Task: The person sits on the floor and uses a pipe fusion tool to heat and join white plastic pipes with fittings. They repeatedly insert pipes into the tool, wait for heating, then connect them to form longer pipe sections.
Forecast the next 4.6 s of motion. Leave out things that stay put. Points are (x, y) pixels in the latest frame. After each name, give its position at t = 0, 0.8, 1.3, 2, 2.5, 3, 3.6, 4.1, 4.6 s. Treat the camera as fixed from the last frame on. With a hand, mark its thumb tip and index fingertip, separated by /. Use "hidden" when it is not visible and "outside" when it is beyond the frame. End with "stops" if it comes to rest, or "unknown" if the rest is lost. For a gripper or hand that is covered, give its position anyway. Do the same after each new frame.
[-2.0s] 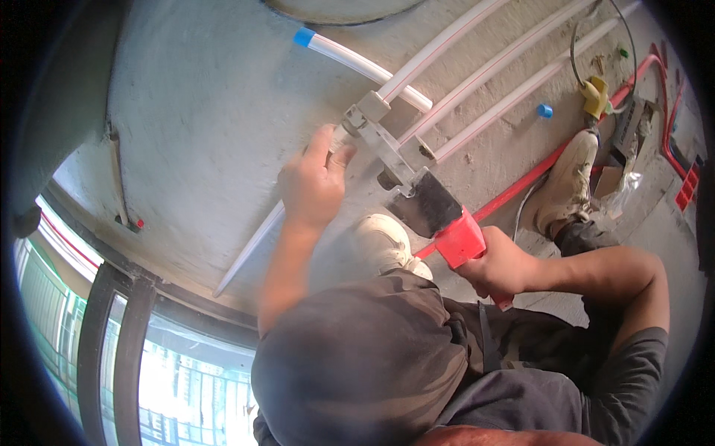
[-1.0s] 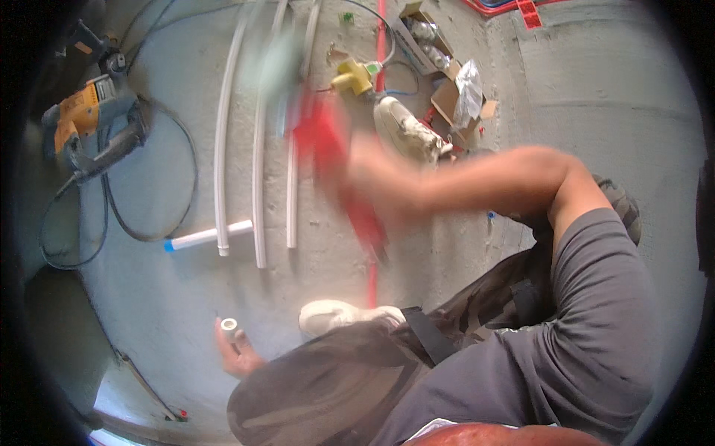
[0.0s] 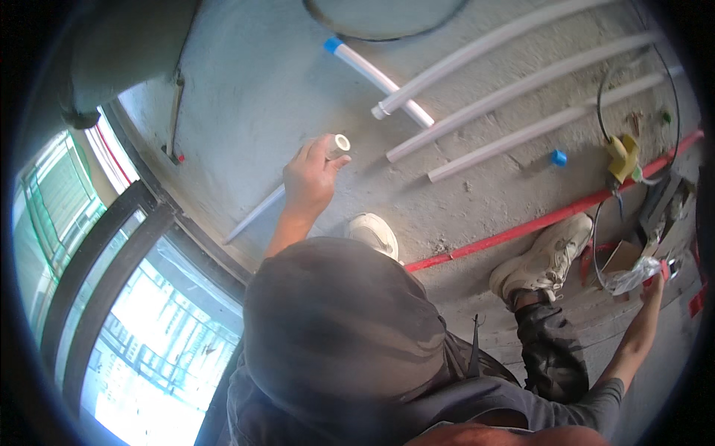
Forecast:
white pipe with coupling: (275, 196) (285, 181) (287, 178) (290, 177) (295, 173) (297, 173) (295, 169) (297, 167) (302, 166)
long white pipe: (503, 36) (503, 36) (503, 36) (503, 36) (503, 36) (520, 34) (510, 34) (545, 66) (542, 74)
left hand: (348, 158)/(334, 138) (355, 144)/(347, 135) (363, 138)/(353, 136) (364, 136)/(353, 137) (382, 138)/(363, 127) (378, 141)/(365, 114) (372, 138)/(361, 112) (372, 138)/(364, 113) (374, 139)/(367, 118)
right hand: (659, 260)/(653, 257) (355, 138)/(356, 158) (364, 133)/(360, 150) (366, 129)/(361, 140) (398, 129)/(404, 121) (444, 94)/(436, 74) (433, 93)/(431, 77) (444, 94)/(447, 85) (447, 104)/(449, 92)

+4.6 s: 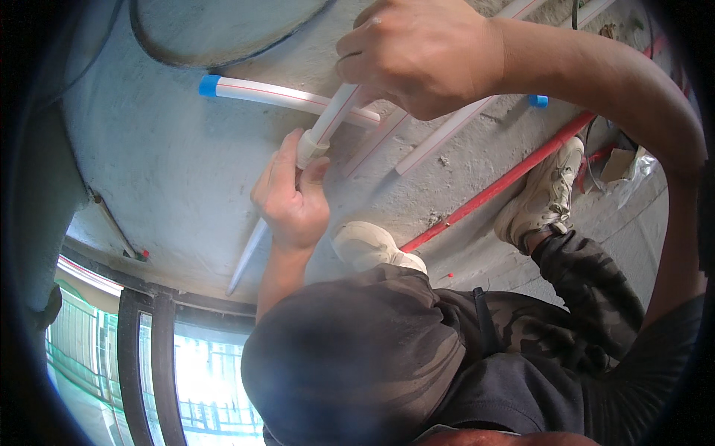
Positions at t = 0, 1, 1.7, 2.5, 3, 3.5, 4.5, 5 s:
long white pipe: (512, 11) outside outside outside outside outside outside outside
short white pipe with blue cap: (290, 98) (210, 121) (142, 99) stops
left hand: (321, 156)/(301, 133) (328, 146)/(308, 131) (317, 152)/(295, 140) (316, 157)/(301, 136) (310, 161)/(291, 134) (310, 158)/(293, 134) (330, 150)/(316, 137) (309, 149)/(295, 132)
right hand: (396, 85)/(393, 68) (254, 122)/(258, 108) (386, 79)/(371, 62) (389, 70)/(359, 56) (387, 77)/(352, 62) (377, 78)/(356, 63) (358, 87)/(342, 83) (362, 96)/(339, 87)

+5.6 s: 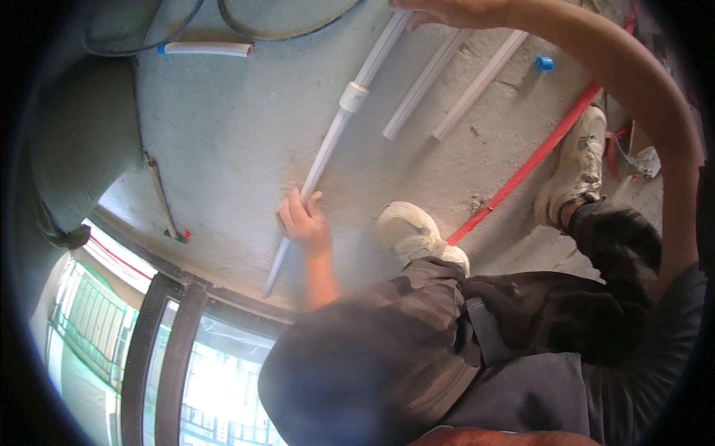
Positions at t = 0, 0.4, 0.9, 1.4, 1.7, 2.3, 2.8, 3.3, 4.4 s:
white pipe with coupling: (313, 181) (305, 192) (308, 192) (310, 194) (310, 192) (310, 189) (308, 191) (308, 199) (312, 189)
long white pipe: (393, 30) (379, 29) (387, 11) outside (330, 1) outside outside outside outside
left hand: (316, 188)/(294, 187) (311, 197)/(295, 200) (312, 201)/(297, 204) (317, 196)/(298, 198) (320, 188)/(306, 197) (318, 189)/(307, 199) (318, 186)/(308, 200) (306, 218)/(287, 222) (298, 232)/(282, 229)
right hand: (420, 27)/(401, 9) (402, 34)/(395, 17) (407, 36)/(410, 20) (390, 54)/(366, 51) (370, 78)/(360, 76) (374, 79)/(357, 72) (373, 92)/(350, 83) (373, 88)/(350, 76) (383, 60)/(363, 47)

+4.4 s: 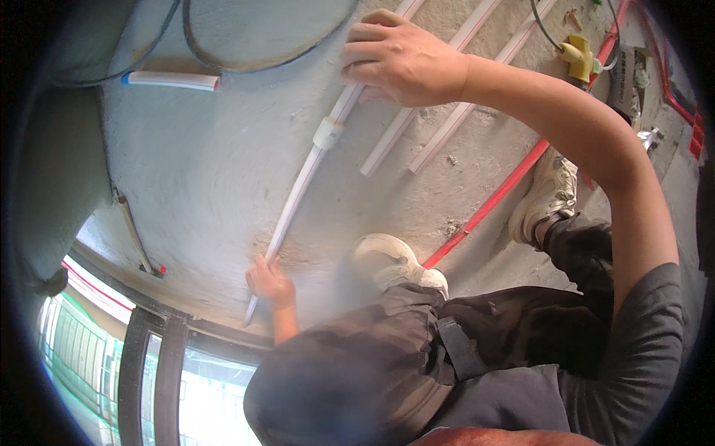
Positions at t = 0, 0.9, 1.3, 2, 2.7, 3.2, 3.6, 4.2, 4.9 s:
white pipe with coupling: (288, 212) (288, 226) (287, 220) (282, 205) (266, 213) (270, 226) (270, 214) (275, 217) (250, 198)
long white pipe: (406, 9) (339, 21) (339, 21) (339, 21) outside outside outside (455, 13) outside
left hand: (276, 256)/(259, 253) (278, 252)/(260, 248) (284, 240)/(264, 240) (281, 234)/(271, 238) (274, 227)/(259, 229) (276, 237)/(263, 241) (272, 238)/(258, 245) (275, 236)/(263, 241) (256, 228)/(247, 233)
right hand: (369, 88)/(349, 73) (387, 235)/(376, 231) (449, 177)/(431, 175) (602, 184)/(598, 168) (335, 117)/(318, 102) (343, 100)/(330, 88) (355, 82)/(339, 57) (345, 107)/(337, 82) (503, 113)/(494, 99)

